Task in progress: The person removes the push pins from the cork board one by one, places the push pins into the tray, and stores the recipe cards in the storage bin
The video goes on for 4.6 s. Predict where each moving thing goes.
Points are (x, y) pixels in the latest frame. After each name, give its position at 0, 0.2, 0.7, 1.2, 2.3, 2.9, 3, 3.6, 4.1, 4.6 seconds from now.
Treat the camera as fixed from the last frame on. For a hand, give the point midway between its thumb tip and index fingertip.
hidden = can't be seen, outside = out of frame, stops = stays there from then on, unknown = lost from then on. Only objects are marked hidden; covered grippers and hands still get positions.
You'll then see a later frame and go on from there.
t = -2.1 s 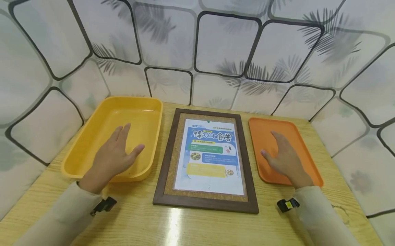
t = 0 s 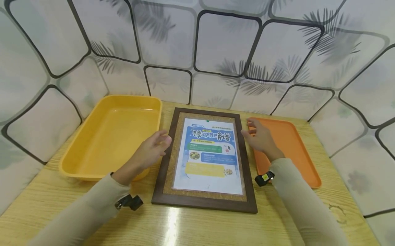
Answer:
left hand: (170, 135) (172, 135) (175, 139) (178, 142) (181, 149) (181, 150) (181, 150) (182, 153) (181, 153) (181, 155)
right hand: (244, 125) (242, 124) (236, 123) (229, 123) (218, 124) (215, 123) (214, 123) (211, 122) stops

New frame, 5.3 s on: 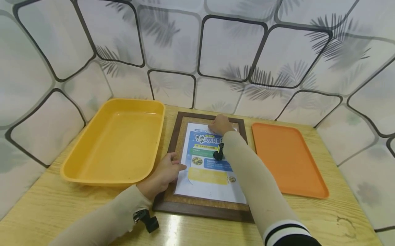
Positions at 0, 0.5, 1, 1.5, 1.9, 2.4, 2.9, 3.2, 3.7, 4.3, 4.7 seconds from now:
right hand: (213, 128) (212, 127) (215, 128) (216, 128) (215, 128) (213, 128) (213, 127) (215, 127) (220, 127) (225, 127) (230, 127)

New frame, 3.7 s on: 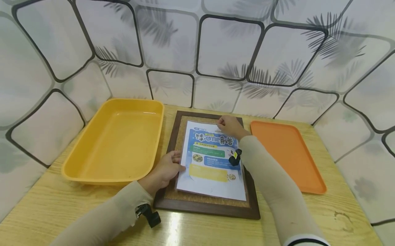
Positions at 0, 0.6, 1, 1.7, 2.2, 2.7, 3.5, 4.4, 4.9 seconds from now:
blue and white recipe card: (211, 158) (211, 157) (211, 154) (207, 149) (204, 145) (200, 141) (192, 134) (178, 129) (168, 128)
left hand: (184, 160) (184, 162) (183, 159) (179, 154) (175, 150) (170, 146) (161, 139) (146, 135) (137, 134)
right hand: (218, 125) (224, 125) (228, 125) (234, 124) (238, 124) (242, 125) (249, 127) (257, 132) (261, 134)

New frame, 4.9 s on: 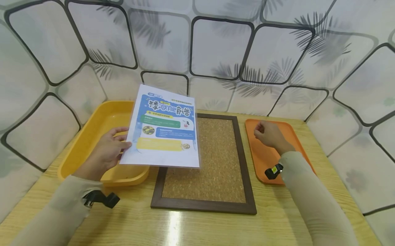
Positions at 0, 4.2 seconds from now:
blue and white recipe card: (163, 128) (111, 140)
left hand: (132, 134) (75, 144)
right hand: (255, 132) (276, 149)

